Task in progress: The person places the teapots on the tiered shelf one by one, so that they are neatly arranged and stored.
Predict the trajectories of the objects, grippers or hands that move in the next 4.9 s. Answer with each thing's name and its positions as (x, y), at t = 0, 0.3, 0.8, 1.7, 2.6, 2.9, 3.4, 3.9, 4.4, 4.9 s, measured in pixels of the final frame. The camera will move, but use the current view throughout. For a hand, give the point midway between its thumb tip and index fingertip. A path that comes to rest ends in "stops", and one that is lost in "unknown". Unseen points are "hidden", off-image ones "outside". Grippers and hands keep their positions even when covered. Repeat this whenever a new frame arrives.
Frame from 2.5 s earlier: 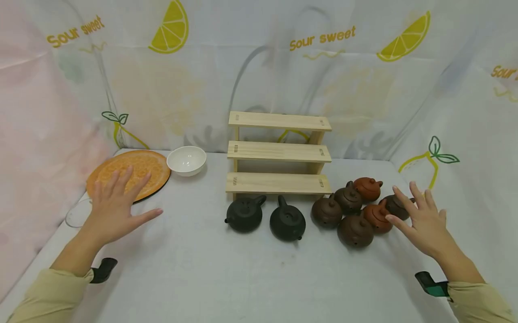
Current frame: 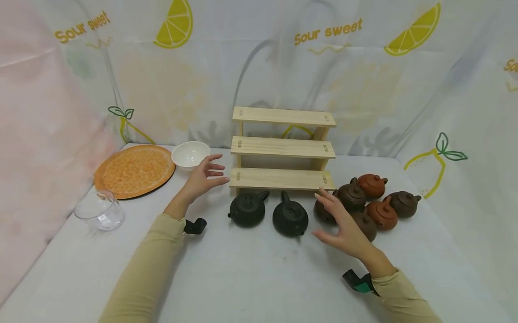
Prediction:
black teapot: (290, 218) (290, 218) (290, 218) (287, 220) (286, 220) (287, 216) (284, 195) (272, 160) (262, 133) (256, 116)
right hand: (309, 215) (302, 220) (290, 223) (281, 225) (280, 224) (281, 218) (278, 197) (265, 161) (256, 133) (249, 115)

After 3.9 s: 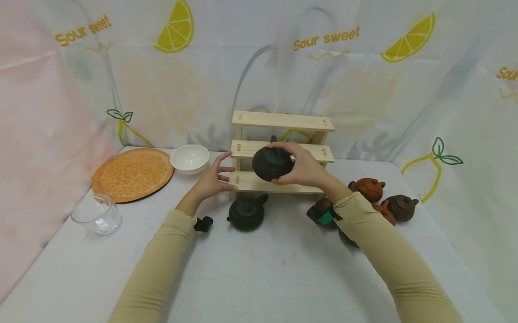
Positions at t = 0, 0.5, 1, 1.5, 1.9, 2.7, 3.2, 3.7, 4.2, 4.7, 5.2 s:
black teapot: (272, 163) (262, 137) (256, 119) (256, 116) (257, 113) stops
right hand: (265, 164) (255, 136) (248, 118) (248, 115) (252, 112) (255, 121) (254, 157) (252, 191) (247, 214) (243, 219) (248, 222)

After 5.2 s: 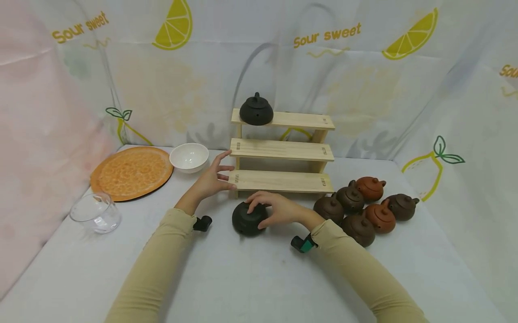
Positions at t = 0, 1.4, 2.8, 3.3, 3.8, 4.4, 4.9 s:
black teapot: (249, 218) (251, 217) (286, 158) (298, 130) (309, 119) stops
right hand: (247, 222) (245, 223) (283, 161) (296, 134) (303, 122) (307, 121) (308, 118)

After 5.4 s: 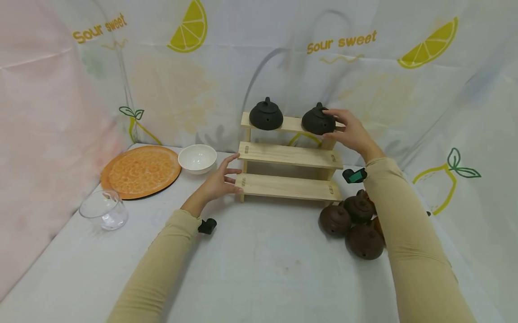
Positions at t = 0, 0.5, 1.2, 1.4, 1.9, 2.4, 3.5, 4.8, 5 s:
brown clay teapot: (334, 220) (334, 220) (334, 220) (334, 220) (334, 220) (336, 219) (332, 226) (313, 202) (307, 192)
right hand: (320, 123) (329, 140) (334, 178) (336, 188) (337, 212) (332, 220) (326, 229) (307, 204) (302, 195)

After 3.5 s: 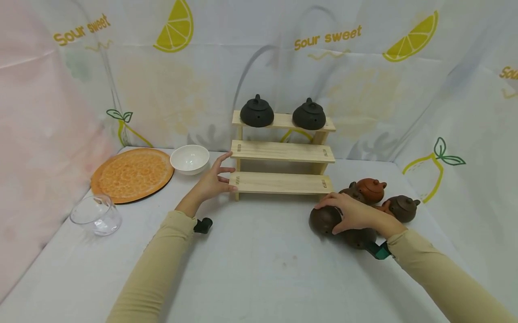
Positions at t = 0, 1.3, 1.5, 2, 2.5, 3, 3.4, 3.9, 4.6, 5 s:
brown clay teapot: (325, 220) (306, 197) (300, 187) (285, 166) (272, 152) (267, 148) (267, 148) (257, 147) stops
right hand: (320, 222) (300, 199) (294, 190) (278, 169) (265, 153) (263, 148) (263, 148) (253, 146) (257, 144) (270, 150)

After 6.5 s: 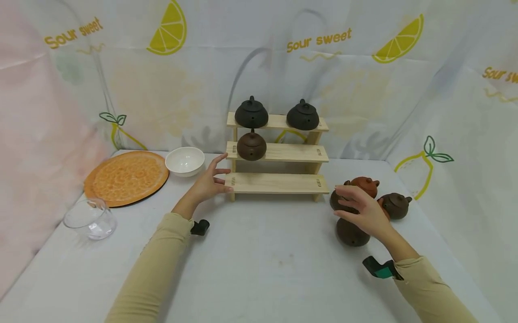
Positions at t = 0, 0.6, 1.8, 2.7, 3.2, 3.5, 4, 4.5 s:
brown clay teapot: (352, 231) (352, 231) (348, 230) (339, 224) (333, 206) (328, 193) (316, 171) (304, 154)
right hand: (331, 202) (355, 224) (344, 230) (332, 224) (326, 205) (321, 192) (313, 168) (300, 151)

